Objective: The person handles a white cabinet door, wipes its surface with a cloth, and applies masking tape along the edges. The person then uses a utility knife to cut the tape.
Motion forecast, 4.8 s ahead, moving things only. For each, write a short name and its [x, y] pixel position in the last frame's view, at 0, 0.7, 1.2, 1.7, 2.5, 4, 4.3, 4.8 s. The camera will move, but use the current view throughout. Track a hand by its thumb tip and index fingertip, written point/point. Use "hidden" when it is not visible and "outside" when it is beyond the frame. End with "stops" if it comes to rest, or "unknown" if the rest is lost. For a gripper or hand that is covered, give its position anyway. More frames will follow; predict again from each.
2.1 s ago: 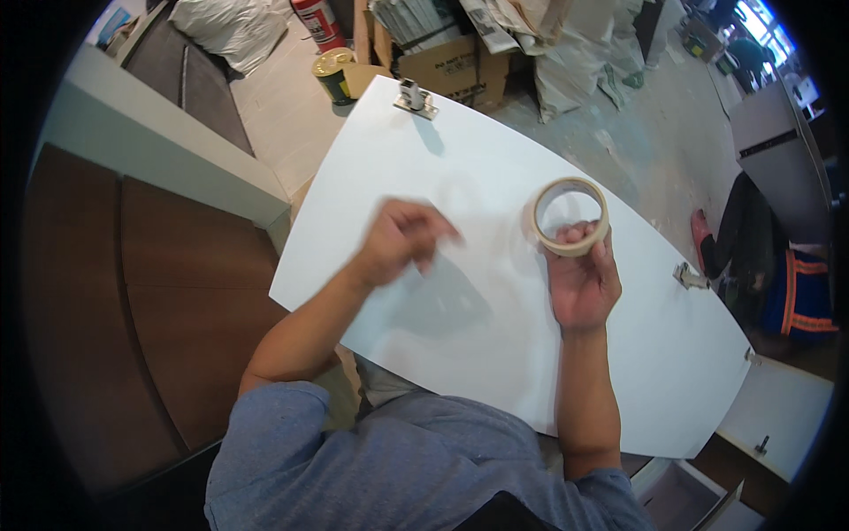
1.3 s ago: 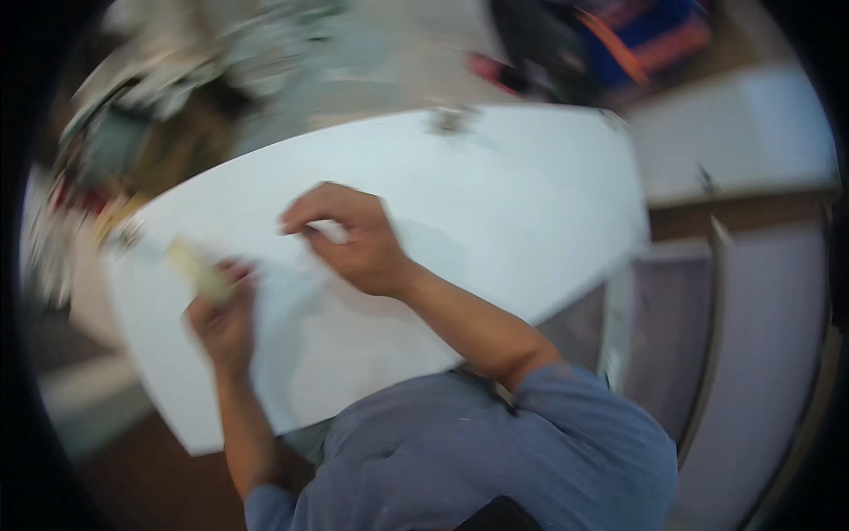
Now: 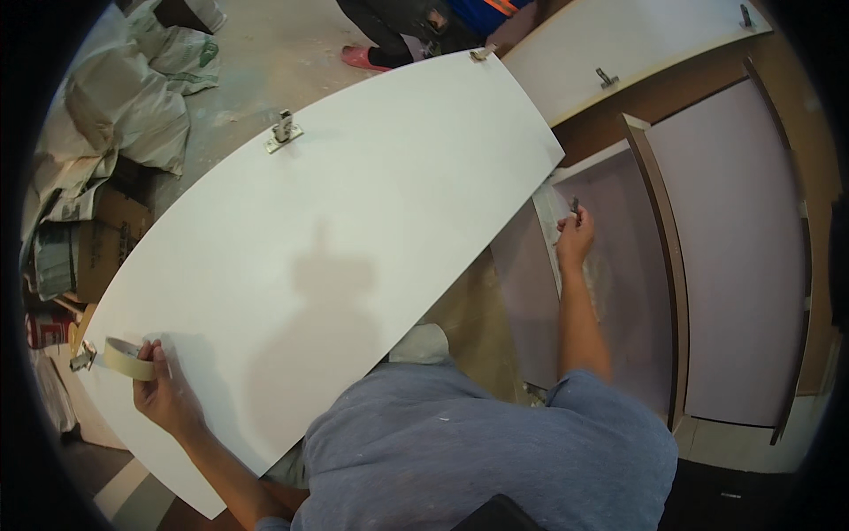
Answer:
roll of masking tape: [129, 358] [135, 347] [151, 332] [141, 351] [111, 444] [129, 471] [116, 453] [118, 452]
black utility knife blade: [576, 211] [117, 273] [145, 290] [145, 300] [74, 398] [48, 341] [44, 327] [42, 329]
left hand: [155, 353]/[148, 343] [161, 340]/[154, 338] [188, 336]/[172, 328] [129, 373]/[128, 351] [129, 448]/[108, 433] [129, 457]/[127, 481] [127, 447]/[107, 457] [127, 445]/[107, 454]
right hand: [569, 216]/[571, 207] [128, 293]/[114, 287] [143, 326]/[131, 298] [141, 322]/[126, 309] [94, 429]/[88, 418] [64, 358]/[64, 348] stops

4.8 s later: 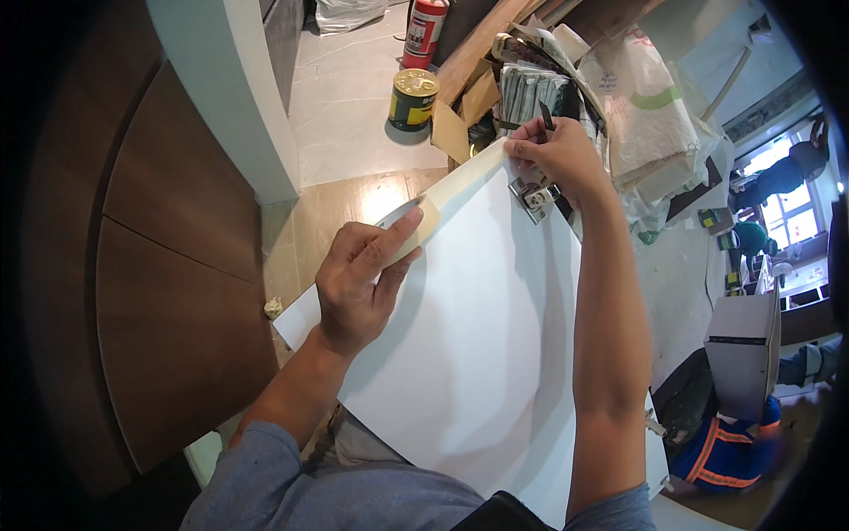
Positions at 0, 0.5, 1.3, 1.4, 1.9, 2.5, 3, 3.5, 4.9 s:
roll of masking tape: [409, 228] [414, 227] [416, 223] [416, 223] [416, 223] [412, 225] [415, 220] [348, 264] hidden
black utility knife blade: [547, 118] [543, 114] [542, 111] [541, 110] [538, 111] [538, 139] [533, 140] [536, 143] [541, 146]
left hand: [412, 250]/[415, 211] [420, 256]/[428, 216] [428, 258]/[436, 211] [426, 256]/[436, 211] [430, 260]/[440, 216] [421, 232]/[412, 185] [420, 223]/[418, 187] [363, 258]/[367, 222] [366, 259]/[367, 249]
right hand: [510, 147]/[519, 146] [513, 149]/[521, 149] [512, 149]/[522, 148] [511, 148]/[523, 148] [512, 147]/[525, 146] [502, 144]/[498, 149] [492, 139]/[501, 156] [497, 142]/[504, 158] [502, 141]/[511, 155]

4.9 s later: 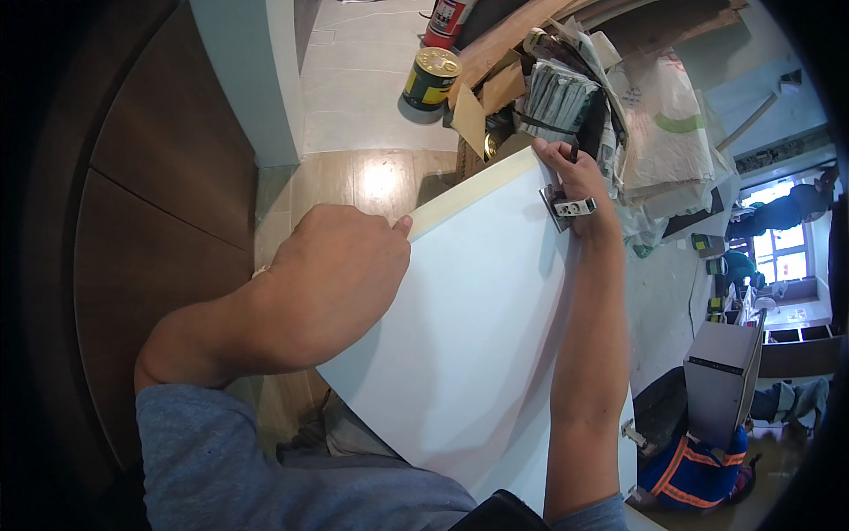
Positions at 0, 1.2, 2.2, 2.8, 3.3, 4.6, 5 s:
black utility knife blade: [574, 151] [565, 150] [561, 145] [561, 147] [562, 147] [620, 115] [576, 130]
left hand: [388, 246]/[387, 233] [369, 263]/[377, 229] [370, 262]/[382, 226] [372, 265]/[382, 230] [373, 262]/[381, 227] [373, 273]/[379, 231] [381, 271]/[388, 227]
right hand: [537, 139]/[542, 155] [521, 147]/[531, 156] [511, 146]/[534, 160] [511, 147]/[532, 159] [513, 147]/[532, 159] [569, 132]/[581, 126] [529, 194]/[513, 152]

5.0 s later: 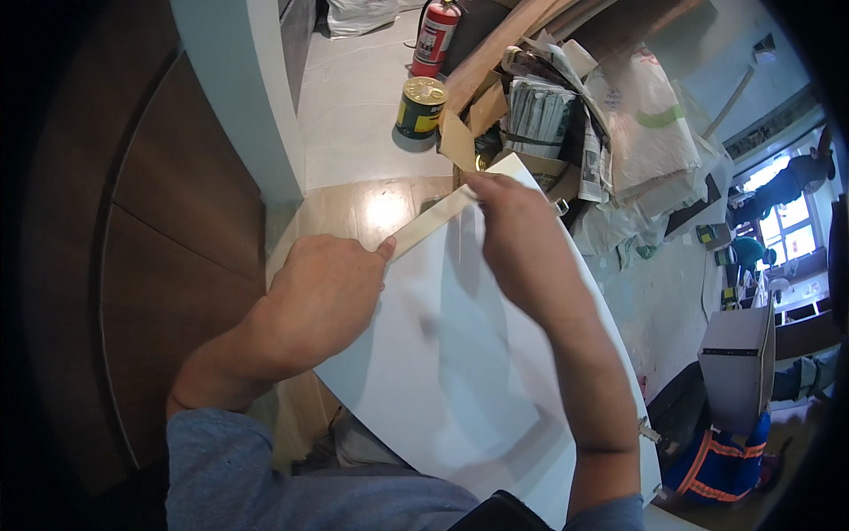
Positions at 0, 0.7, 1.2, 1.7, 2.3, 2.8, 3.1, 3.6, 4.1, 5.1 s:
roll of masking tape: hidden hidden hidden hidden [265, 344] [270, 345] [284, 345] [282, 348] [284, 347] [284, 339]
black utility knife blade: [547, 141] [447, 197] [448, 223] [411, 276] [433, 275] [449, 278] [453, 279] [454, 281] [451, 281] [420, 303]
left hand: [376, 287]/[380, 249] [377, 287]/[382, 249] [379, 293]/[386, 250] [365, 293]/[377, 246] [280, 321]/[280, 297] [286, 339]/[289, 336] [290, 334]/[293, 339] stops
right hand: [504, 206]/[485, 170] [465, 201]/[480, 171] [468, 223]/[470, 185] [430, 264]/[401, 231] [442, 265]/[404, 233] [455, 269]/[409, 235] [461, 270]/[413, 234] [464, 272]/[412, 236] [459, 271]/[411, 237] [434, 294]/[399, 248]

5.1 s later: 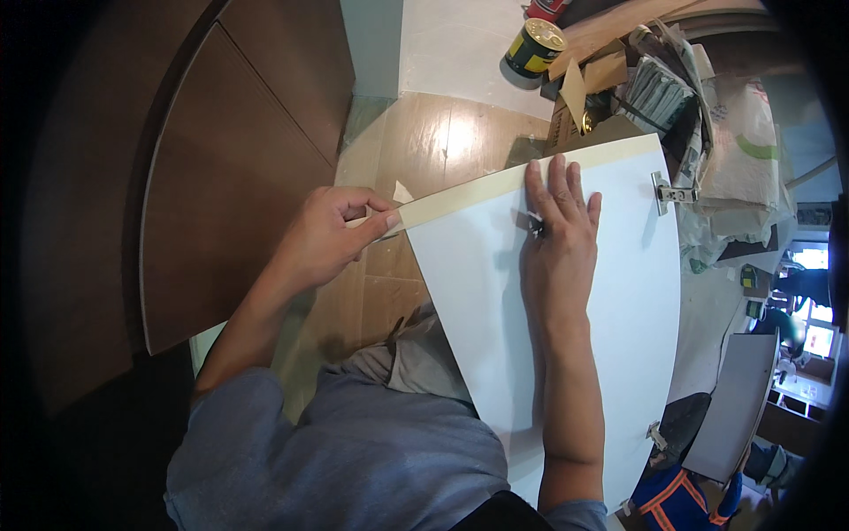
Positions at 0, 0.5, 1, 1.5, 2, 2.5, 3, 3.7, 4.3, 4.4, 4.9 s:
roll of masking tape: [375, 226] [379, 234] [384, 222] [384, 224] [379, 226] [371, 233] [369, 209] [384, 231] [350, 156] [356, 153] [380, 217]
black utility knife blade: [536, 227] [412, 275] [530, 299] [446, 213] [423, 215] [417, 211] [413, 211] [414, 207] [474, 179] [470, 181] [488, 205]
white cabinet door with hinges: [564, 350] [564, 350] [564, 350] [564, 350] [564, 350] [564, 350] [564, 350] [564, 350] [564, 350] [564, 350] [580, 363]
left hand: [394, 218]/[388, 224] [392, 211]/[395, 219] [399, 216]/[396, 213] [401, 206]/[398, 207] [401, 199]/[401, 203] [398, 199]/[395, 206] [396, 204]/[384, 202] [412, 216]/[399, 206] [370, 159]/[372, 133] [389, 165]/[393, 147] [393, 168]/[409, 179]
right hand: [551, 222]/[533, 165] [429, 257]/[407, 203] [499, 280]/[481, 225] [453, 241]/[455, 193] [435, 234]/[439, 212] [425, 236]/[427, 219] [421, 236]/[422, 235] [420, 230]/[420, 218] [476, 207]/[474, 183] [474, 207]/[471, 184] [495, 233]/[486, 210]

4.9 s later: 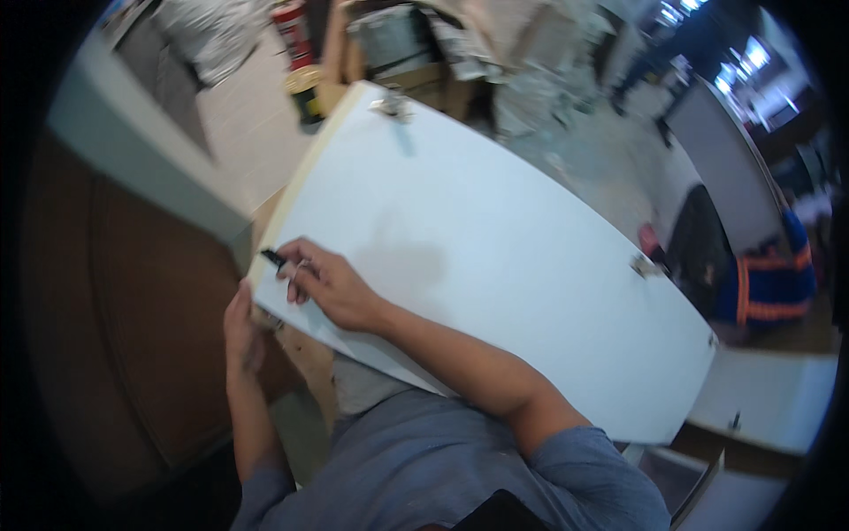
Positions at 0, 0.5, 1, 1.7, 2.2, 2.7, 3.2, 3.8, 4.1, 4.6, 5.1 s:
roll of masking tape: [264, 316] [227, 285] [206, 283] [174, 279] [238, 222] [401, 261] [244, 249] [171, 279] [198, 265] stops
black utility knife blade: [276, 259] [652, 316] [621, 241] [635, 248] [657, 252] [534, 303] [518, 285] [485, 361] [481, 398] [474, 453] [349, 238]
white cabinet door with hinges: [484, 285] [502, 299] [513, 305] [479, 292] [461, 295] stops
left hand: [242, 282]/[263, 278] [212, 255]/[233, 250] [185, 248]/[204, 239] [177, 249]/[188, 253] [284, 234]/[274, 219] [418, 306]/[421, 338] [261, 294]/[276, 313] [171, 313]/[195, 331] [189, 300]/[214, 321] [195, 296]/[221, 319] [197, 301]/[224, 326]
right hand: [293, 270]/[282, 261] [625, 302]/[641, 294] [600, 235]/[608, 245] [608, 247]/[627, 227] [629, 248]/[645, 227] [494, 300]/[489, 278] [503, 287]/[487, 254] [466, 355]/[440, 315] [459, 415]/[428, 385] [471, 432]/[417, 412] [361, 243]/[356, 206]

